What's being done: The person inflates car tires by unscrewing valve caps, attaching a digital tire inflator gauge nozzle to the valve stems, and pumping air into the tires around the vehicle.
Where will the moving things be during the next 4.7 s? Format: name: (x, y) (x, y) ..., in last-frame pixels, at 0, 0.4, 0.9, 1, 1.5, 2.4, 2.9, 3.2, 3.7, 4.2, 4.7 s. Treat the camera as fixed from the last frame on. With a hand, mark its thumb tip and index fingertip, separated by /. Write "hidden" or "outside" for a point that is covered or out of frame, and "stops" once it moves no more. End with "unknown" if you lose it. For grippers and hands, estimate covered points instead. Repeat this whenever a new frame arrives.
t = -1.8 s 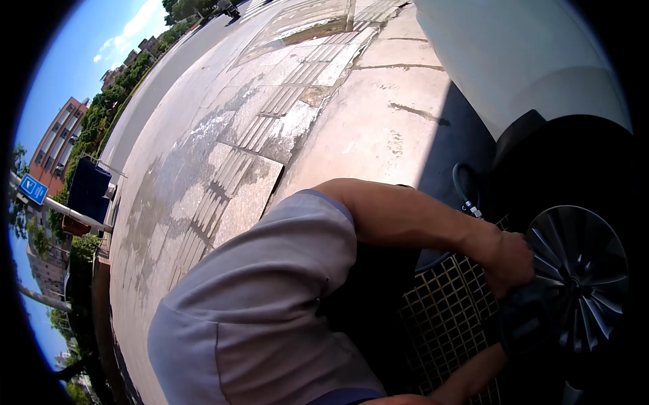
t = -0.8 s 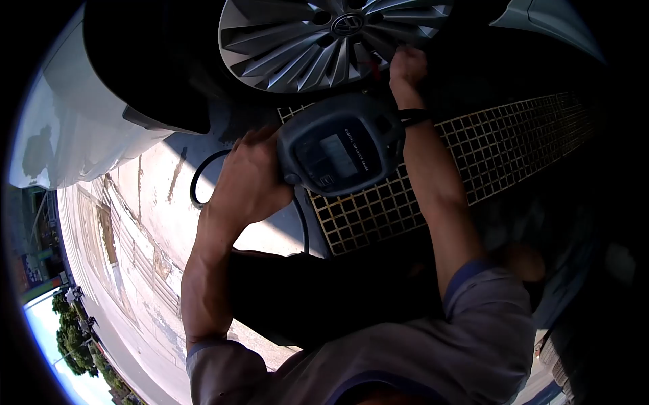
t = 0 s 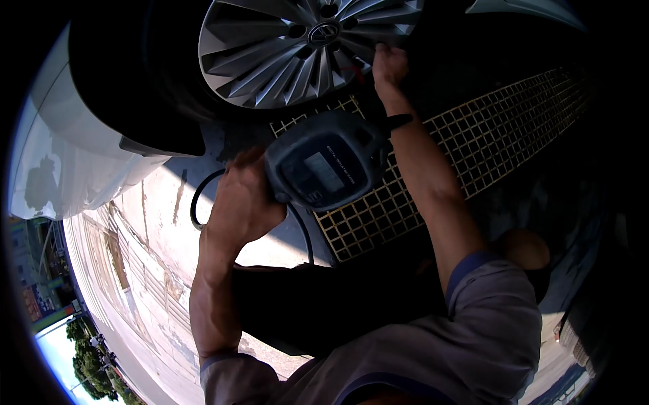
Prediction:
digital tire inflator gauge with hose: (322, 162) (323, 164) (331, 198) (330, 211) (283, 204) (247, 145) (266, 127) (263, 120) (260, 120) (269, 115) (273, 107)
left hand: (277, 185)/(282, 165) (276, 189)/(283, 165) (278, 210)/(299, 164) (279, 219)/(303, 173) (252, 221)/(259, 195) (253, 182)/(247, 163) (271, 163)/(271, 148) (270, 159)/(270, 143) (272, 155)/(270, 142) (275, 152)/(276, 136) (282, 143)/(281, 126)
right hand: (383, 44)/(387, 50) (384, 46)/(386, 48) (386, 73)/(385, 83) (371, 90)/(381, 101) (390, 102)/(394, 110) (408, 52)/(411, 65) (382, 56)/(388, 59) (383, 52)/(388, 57) (381, 51)/(384, 55) (382, 46)/(384, 52) (383, 48)/(381, 51)

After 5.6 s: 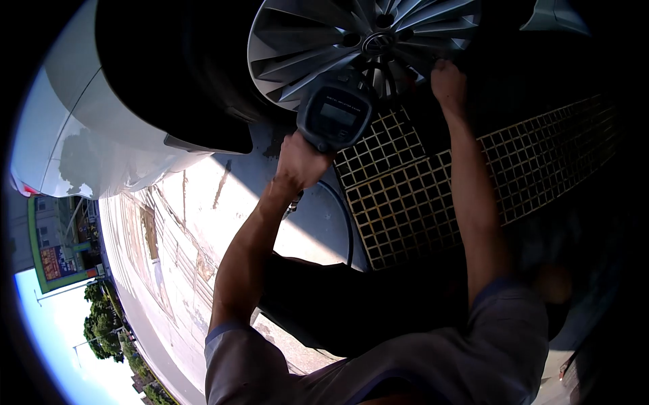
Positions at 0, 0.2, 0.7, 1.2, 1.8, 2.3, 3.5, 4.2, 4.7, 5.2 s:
digital tire inflator gauge with hose: (336, 115) (348, 116) (349, 116) (348, 116) (351, 116) (351, 115) stops
left hand: (336, 145)/(329, 138) (336, 146)/(330, 135) (338, 144)/(327, 132) (333, 144)/(322, 126) (338, 144)/(322, 120) (337, 144)/(323, 121) (333, 142)/(325, 130) (333, 141)/(323, 130) (332, 145)/(320, 125) (331, 140)/(322, 131)

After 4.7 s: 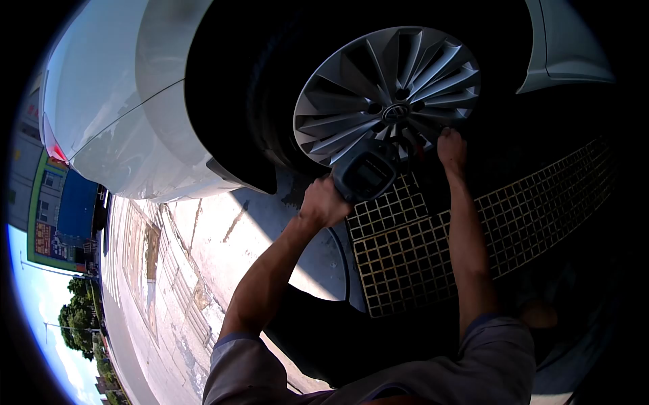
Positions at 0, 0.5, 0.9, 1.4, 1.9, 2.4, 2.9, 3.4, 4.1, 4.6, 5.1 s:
digital tire inflator gauge with hose: (364, 171) (364, 171) (364, 172) (360, 168) (346, 170) stops
left hand: (349, 196)/(341, 178) (349, 192)/(342, 184) (349, 194)/(342, 183) (349, 197)/(341, 181) (337, 204)/(336, 201) (337, 202)/(337, 204) (337, 203)/(336, 204) (337, 203)/(337, 204) (337, 208)/(335, 205) (336, 210)/(336, 206) (342, 206)/(344, 202)

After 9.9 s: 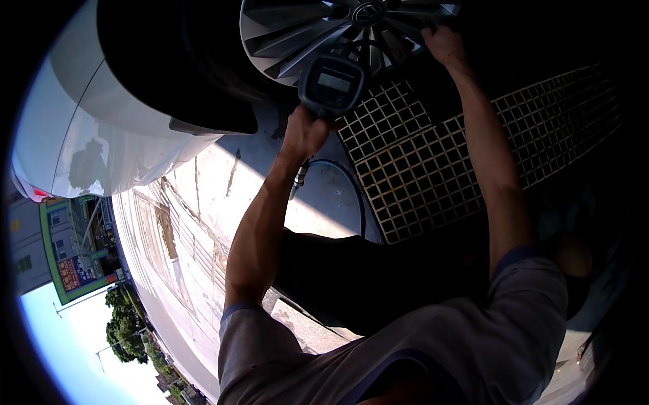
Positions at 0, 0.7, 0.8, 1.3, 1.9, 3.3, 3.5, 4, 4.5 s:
digital tire inflator gauge with hose: (333, 84) (332, 84) (332, 83) (333, 84) (333, 83) (346, 80) stops

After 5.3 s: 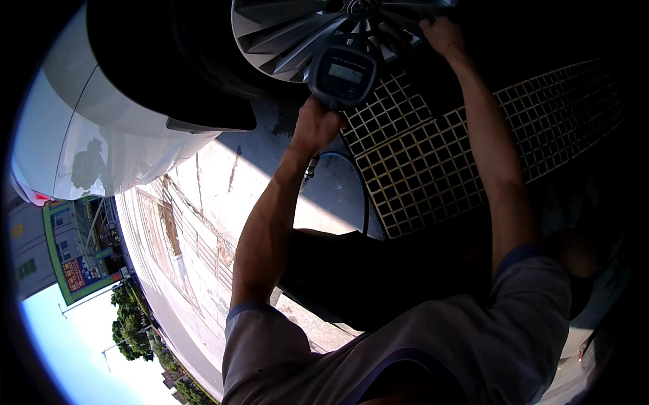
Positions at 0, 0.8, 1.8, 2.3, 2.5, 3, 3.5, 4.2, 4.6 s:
digital tire inflator gauge with hose: (344, 75) (344, 76) (291, 100) (358, 98) (349, 96) (345, 99) (342, 104) (347, 106) (349, 107)
small black valve cap: hidden hidden hidden hidden (438, 30) (430, 17) (429, 18) hidden hidden
left hand: (339, 118)/(337, 105) (337, 119)/(338, 109) (292, 154)/(294, 139) (337, 141)/(334, 122) (334, 141)/(330, 124) (331, 146)/(329, 130) (330, 149)/(327, 131) (333, 147)/(332, 133) (336, 148)/(336, 127)
right hand: (423, 21)/(429, 28) (424, 21)/(431, 26) (460, 51)/(456, 44) (454, 26)/(437, 29) (449, 22)/(435, 23) (434, 18)/(435, 20) (430, 18)/(435, 17) stops

